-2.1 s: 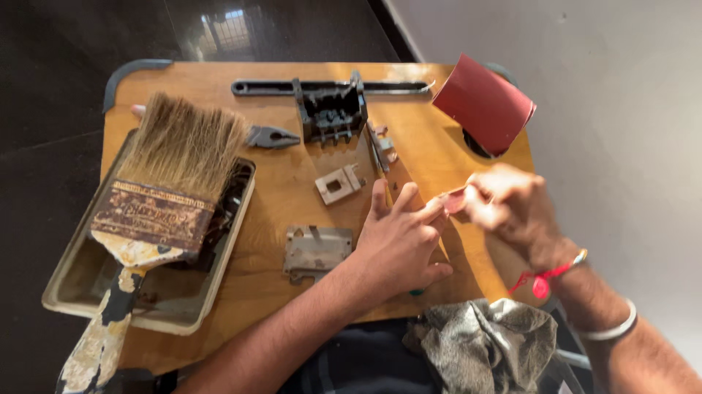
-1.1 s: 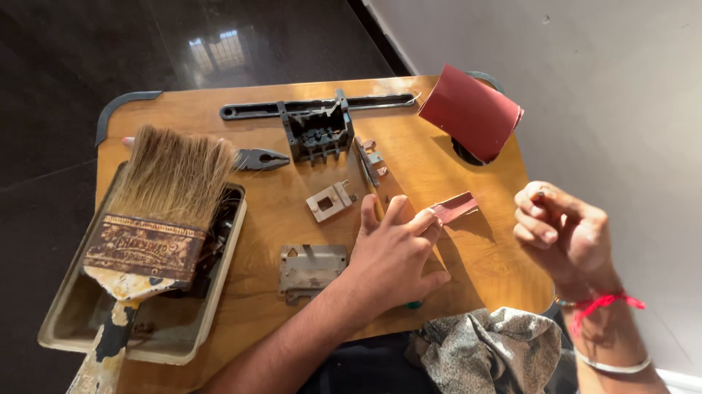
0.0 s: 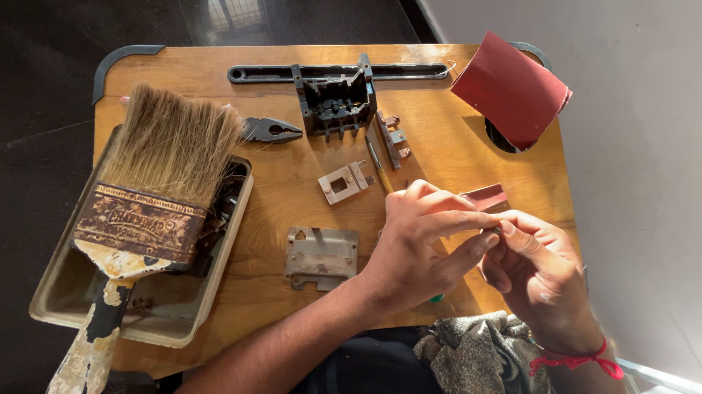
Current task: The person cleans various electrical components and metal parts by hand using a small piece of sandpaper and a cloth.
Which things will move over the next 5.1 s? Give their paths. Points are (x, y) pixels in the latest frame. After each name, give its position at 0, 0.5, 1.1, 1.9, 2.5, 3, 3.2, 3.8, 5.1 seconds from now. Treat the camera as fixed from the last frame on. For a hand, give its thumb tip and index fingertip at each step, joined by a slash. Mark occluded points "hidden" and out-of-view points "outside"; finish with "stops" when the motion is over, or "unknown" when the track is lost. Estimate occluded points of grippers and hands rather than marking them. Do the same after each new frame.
small piece of red sandpaper: (485, 198) (485, 198) (485, 198) (477, 196) (496, 171) (484, 211) (479, 216) (475, 204) (475, 203)
left hand: (493, 245)/(499, 227) (488, 238)/(488, 227) (447, 242)/(437, 246) (447, 245)/(440, 246) (463, 225)/(455, 219) (451, 199)/(449, 192) (448, 204)/(441, 202) (449, 201)/(429, 205) (444, 204)/(425, 209)
right hand: (515, 222)/(486, 227) (510, 273)/(492, 264) (536, 308)/(528, 279) (498, 209)/(494, 188) (515, 187)/(511, 181) (509, 208)/(502, 216) (502, 210)/(495, 216) (521, 216)/(570, 151) (544, 276)/(560, 196)

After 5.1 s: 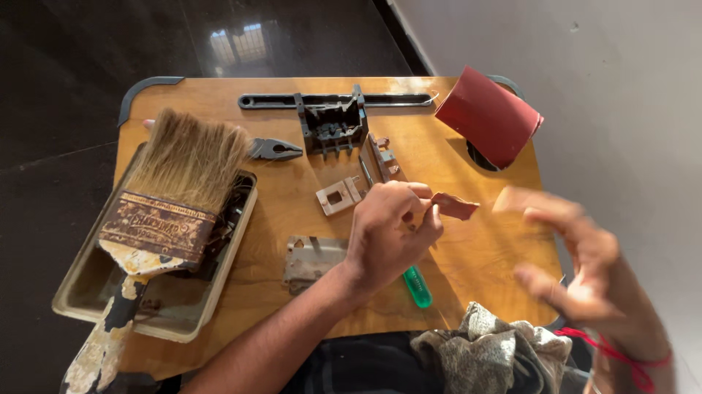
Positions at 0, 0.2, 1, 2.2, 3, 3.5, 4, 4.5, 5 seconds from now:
small piece of red sandpaper: (454, 207) (452, 200) (445, 195) (435, 200) (448, 209) (453, 210) (459, 212) (461, 216) (447, 221)
grey speckled cloth: (494, 350) (494, 350) (513, 310) (572, 292) (590, 247) (498, 246) (624, 338) (511, 293) (511, 279)
left hand: (435, 215)/(417, 218) (431, 204)/(412, 208) (422, 202)/(408, 201) (418, 197)/(402, 196) (426, 203)/(412, 205) (454, 267)/(443, 253) (443, 217)/(424, 238) (448, 230)/(436, 237) (435, 209)/(428, 207)
right hand: (527, 282)/(538, 208) (495, 352)/(478, 320) (443, 265)/(449, 225) (581, 223)/(575, 202) (617, 227)/(627, 218) (478, 254)/(473, 224) (636, 248)/(646, 225) (545, 254)/(539, 222) (553, 227)/(550, 215)

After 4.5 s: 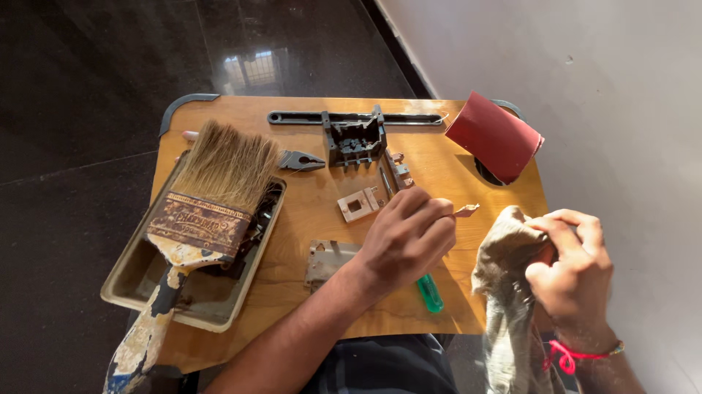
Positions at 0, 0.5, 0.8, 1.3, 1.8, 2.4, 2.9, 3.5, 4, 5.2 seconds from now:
small piece of red sandpaper: (465, 211) (451, 217) (453, 214) (455, 208) (455, 208) (455, 208) (455, 208) (455, 208) (455, 208) (477, 207)
grey speckled cloth: (509, 285) (508, 274) (484, 279) (481, 293) (488, 300) (469, 325) (452, 328) stops
tiny metal contact: hidden hidden hidden hidden hidden hidden (459, 232) (466, 226) (459, 224) (486, 216)
left hand: (450, 229)/(440, 234) (437, 210)/(432, 208) (451, 224)/(453, 215) (446, 254)/(463, 237) (447, 266)/(469, 245) (443, 221)/(443, 228) (450, 228)/(456, 231) (448, 223)/(455, 224) (445, 222)/(462, 218) (457, 228)/(454, 215)
right hand: (539, 252)/(533, 222) (545, 228)/(543, 216) (522, 222)/(502, 210) (485, 263)/(475, 252) (478, 266)/(464, 260) (499, 363)/(463, 303) (458, 245)/(463, 225) (479, 240)/(487, 234) (459, 237)/(467, 215) (493, 220)/(494, 214)

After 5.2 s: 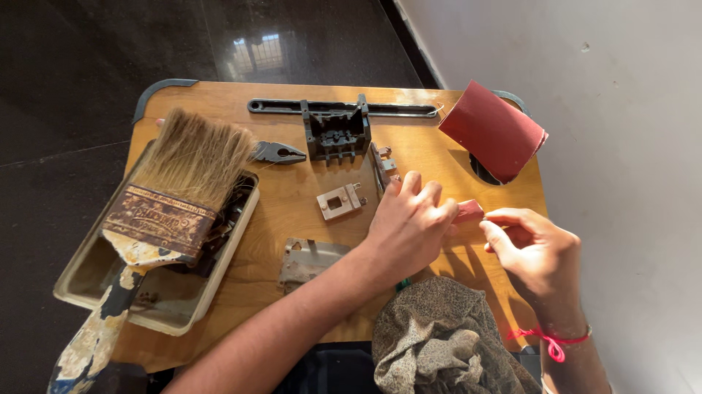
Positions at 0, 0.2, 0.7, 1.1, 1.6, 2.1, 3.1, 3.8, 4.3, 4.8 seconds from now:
small piece of red sandpaper: (467, 211) (461, 214) (456, 214) (454, 212) stops
tiny metal contact: (483, 219) hidden hidden hidden hidden (462, 225) (464, 237) (468, 214) (464, 218) hidden
left hand: (450, 230)/(449, 216) (443, 245)/(448, 234) (452, 269)/(436, 242) (450, 273)/(432, 245) (450, 274)/(432, 252) (451, 276)/(430, 252) (444, 270)/(433, 244) (452, 276)/(440, 241) stops
right hand: (490, 224)/(492, 217) (475, 217)/(475, 210) (469, 215)/(469, 208) (468, 213)/(475, 209) (462, 218)/(466, 214) (471, 222)/(467, 215) (476, 243)/(468, 231) (477, 214)/(475, 206) (476, 224)/(471, 212) (470, 217)/(473, 213)

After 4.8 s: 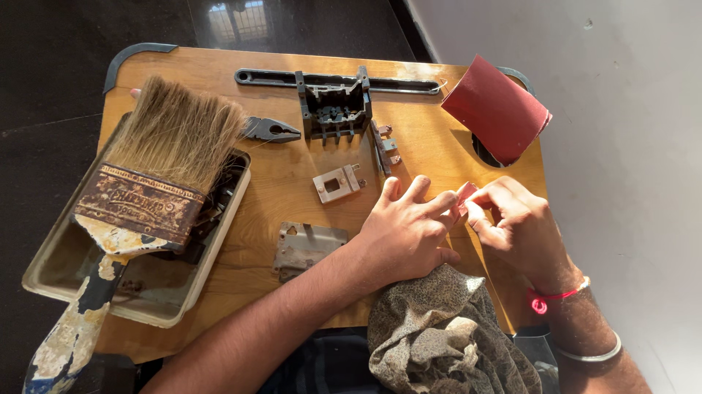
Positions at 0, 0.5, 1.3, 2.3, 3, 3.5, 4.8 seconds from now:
left hand: (451, 265)/(440, 229) (451, 264)/(442, 226) (451, 263)/(443, 229) (450, 263)/(441, 224) (447, 262)/(442, 217) (448, 261)/(445, 211) (449, 260)/(444, 219)
right hand: (473, 206)/(476, 202) (468, 209)/(468, 201) (476, 192)/(482, 194) (475, 197)/(475, 193) stops

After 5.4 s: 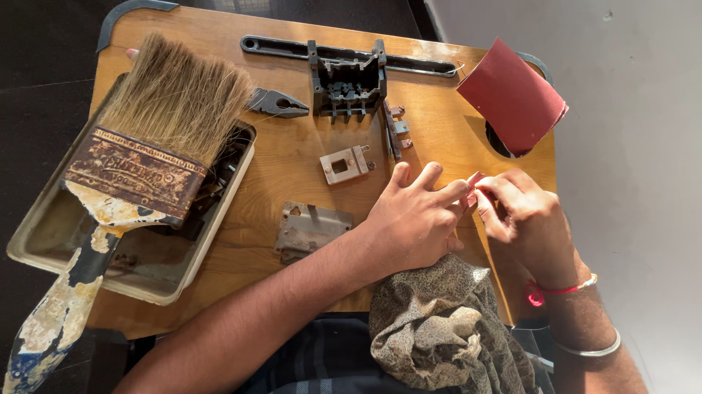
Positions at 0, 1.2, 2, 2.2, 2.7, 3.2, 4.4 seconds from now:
small piece of red sandpaper: (473, 188) (477, 193) (485, 180) (485, 180) (485, 180) (485, 180) hidden
tiny metal contact: hidden hidden (502, 206) (504, 207) (509, 211) (501, 206) (494, 194)
left hand: (453, 252)/(456, 205) (455, 251)/(446, 226) (486, 225)/(495, 194) (497, 216)/(504, 197) (500, 219)/(509, 202) (489, 206)/(499, 200) (483, 200)/(498, 193)
right hand: (484, 198)/(483, 185) (486, 205)/(486, 193) (518, 205)/(506, 200) (522, 205)/(517, 199) (523, 210)/(554, 216) (502, 219)/(520, 197) (496, 198)/(509, 165)

